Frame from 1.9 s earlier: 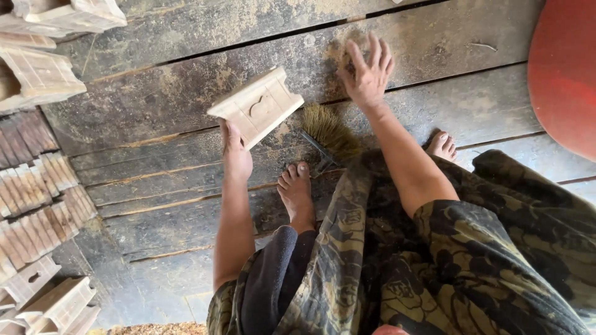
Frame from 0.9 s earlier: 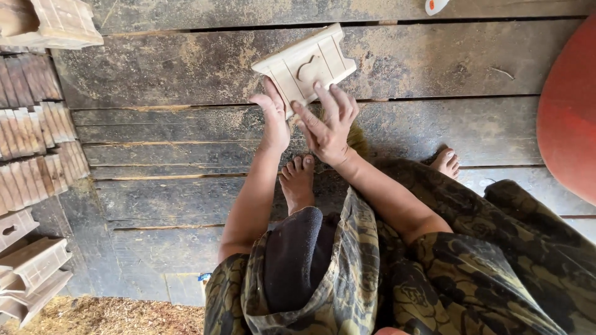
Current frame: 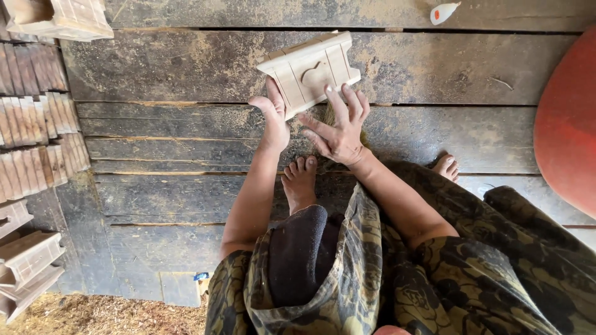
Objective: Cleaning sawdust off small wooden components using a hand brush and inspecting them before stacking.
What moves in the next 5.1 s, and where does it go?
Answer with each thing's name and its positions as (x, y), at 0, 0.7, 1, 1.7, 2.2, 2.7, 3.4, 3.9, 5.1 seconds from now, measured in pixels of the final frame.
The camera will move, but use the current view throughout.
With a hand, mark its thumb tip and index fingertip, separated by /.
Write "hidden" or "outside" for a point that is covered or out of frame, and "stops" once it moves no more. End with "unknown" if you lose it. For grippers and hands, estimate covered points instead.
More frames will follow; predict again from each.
carved hollow wooden holder: (310, 73) (277, 73) (294, 70) (310, 71) (310, 71) (308, 73) (317, 70) (310, 70) (305, 71)
left hand: (251, 106)/(269, 71) (227, 104)/(239, 81) (240, 100)/(258, 68) (252, 111)/(273, 74) (252, 107)/(273, 71) (251, 105)/(271, 71) (261, 108)/(279, 74) (249, 107)/(271, 69) (249, 103)/(281, 66)
right hand: (304, 134)/(298, 120) (390, 78)/(397, 62) (373, 74)/(372, 77) (319, 112)/(306, 107) (319, 110)/(305, 94) (376, 86)/(370, 76) (325, 99)/(325, 106) (307, 118)/(295, 101) (417, 21)/(457, 8)

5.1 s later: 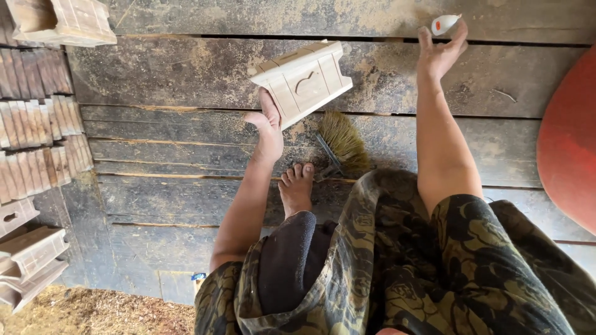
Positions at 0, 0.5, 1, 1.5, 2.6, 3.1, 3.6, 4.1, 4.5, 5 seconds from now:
carved hollow wooden holder: (304, 82) (295, 82) (296, 87) (296, 85) (298, 88) (300, 88) (301, 87) (301, 87) (299, 89) (272, 86)
small white glue bottle: (444, 24) (417, 58) (309, 146) (300, 150) (299, 156) (300, 154) (305, 150) (310, 143) (314, 139) (383, 59)
left hand: (246, 114)/(280, 77) (241, 122)/(260, 85) (247, 126)/(269, 85) (248, 122)/(266, 91) (253, 120)/(268, 94) (254, 118)/(268, 93) (256, 121)/(270, 93) (255, 120)/(269, 94) (255, 120)/(268, 94) (268, 105)/(265, 93)
right hand: (422, 29)/(463, 17) (409, 60)/(413, 55) (316, 146)/(315, 136) (312, 147)/(305, 139) (308, 150)/(303, 145) (308, 150)/(305, 145) (314, 149)/(309, 140) (320, 142)/(314, 134) (321, 138)/(319, 130) (375, 60)/(386, 60)

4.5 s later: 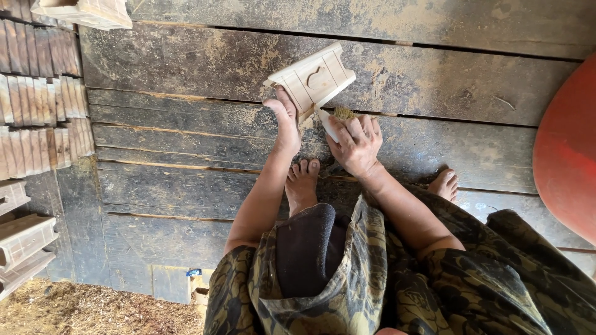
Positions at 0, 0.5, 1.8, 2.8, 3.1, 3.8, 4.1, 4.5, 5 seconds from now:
carved hollow wooden holder: (312, 80) (289, 73) (257, 72) (271, 90) (279, 90) (288, 106) (293, 106) (293, 110) (298, 112)
hand brush: (343, 114) (343, 114) (337, 104) (360, 89) (397, 73) (378, 87) (373, 93) (353, 115) (365, 116)
small white glue bottle: (330, 125) (395, 57) (402, 48) stops
left hand: (268, 107)/(280, 85) (284, 90)/(280, 80) (238, 90)/(233, 83) (247, 95)/(247, 82) (281, 107)/(274, 108) (295, 139)/(254, 77) (297, 126)/(266, 82) (298, 130)/(263, 90) (304, 131)/(270, 89)
right hand: (333, 127)/(332, 119) (385, 58)/(396, 59) (329, 117)/(336, 106) (349, 76)/(354, 75) (391, 69)/(389, 70) (386, 73)/(387, 77) (359, 105)/(362, 101) (329, 145)/(335, 135) (353, 121)/(362, 108)

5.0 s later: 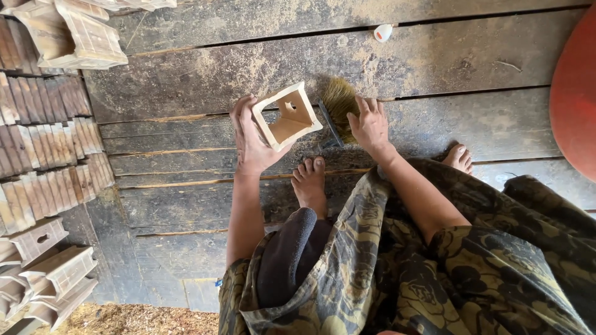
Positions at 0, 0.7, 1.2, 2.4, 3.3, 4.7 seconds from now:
carved hollow wooden holder: (287, 115) (293, 111) (299, 121) (295, 122) (297, 122) (300, 111)
left hand: (297, 132)/(255, 98) (309, 132)/(259, 95) (309, 140)/(271, 107) (301, 146)/(269, 101) (305, 141)/(281, 96) (307, 135)/(265, 89)
right hand: (350, 114)/(357, 99) (315, 114)/(315, 128) (337, 91)/(330, 86) (369, 81)/(372, 65) (328, 100)/(327, 103) (324, 100)/(326, 94)

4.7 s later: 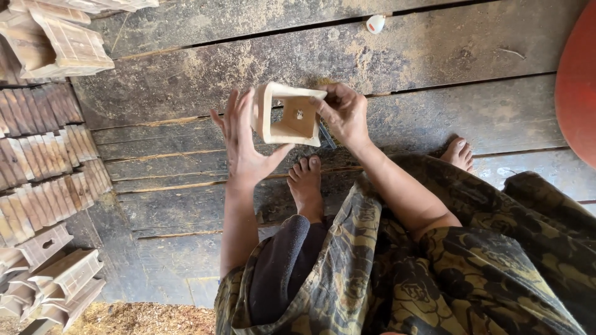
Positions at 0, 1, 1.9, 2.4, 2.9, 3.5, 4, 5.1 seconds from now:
carved hollow wooden holder: (289, 114) (257, 101) (262, 105) (260, 102) (252, 108) (254, 109) stops
small white glue bottle: (375, 24) (375, 24) (375, 24) (367, 54) (321, 110) (312, 115) (308, 117) (328, 103)
left hand: (297, 140)/(249, 96) (291, 129)/(257, 123) (284, 121)/(232, 109) (278, 119)/(228, 105) (273, 124)/(231, 107) (279, 122)/(238, 107) stops
right hand: (314, 101)/(316, 94) (295, 141)/(292, 136) (374, 51)/(408, 27) (364, 56)/(365, 44) (327, 110)/(324, 101) (317, 113)/(317, 108) (317, 114)/(313, 110) (333, 103)/(332, 94)

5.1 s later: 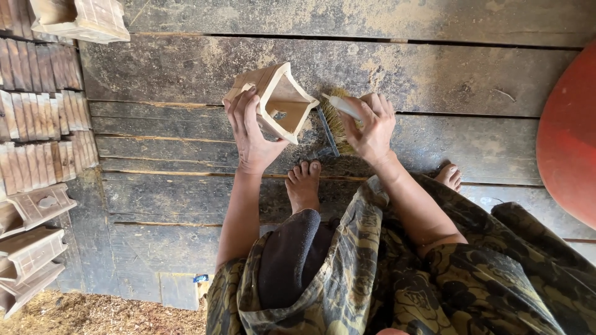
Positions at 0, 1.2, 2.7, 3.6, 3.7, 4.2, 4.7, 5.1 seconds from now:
carved hollow wooden holder: (275, 101) (275, 101) (255, 117) (255, 120) (257, 123) (254, 103) (225, 94) (234, 97)
hand brush: (335, 127) (335, 127) (335, 127) (333, 75) (303, 93) (319, 69) (335, 87) (350, 87)
small white glue bottle: (345, 106) (390, 81) stops
left hand: (291, 121)/(258, 97) (285, 125)/(240, 95) (271, 131)/(221, 93) (232, 117)/(239, 102) (227, 111)/(237, 95) (238, 95)/(246, 92) (199, 88)/(214, 76) (234, 111)/(210, 101)
right hand: (345, 110)/(346, 101) (386, 80)/(398, 76) (345, 109)/(352, 104) (345, 70)/(347, 74) (332, 79)/(337, 78) (334, 75)/(353, 71) (337, 98)/(343, 91) (359, 94)/(362, 91)

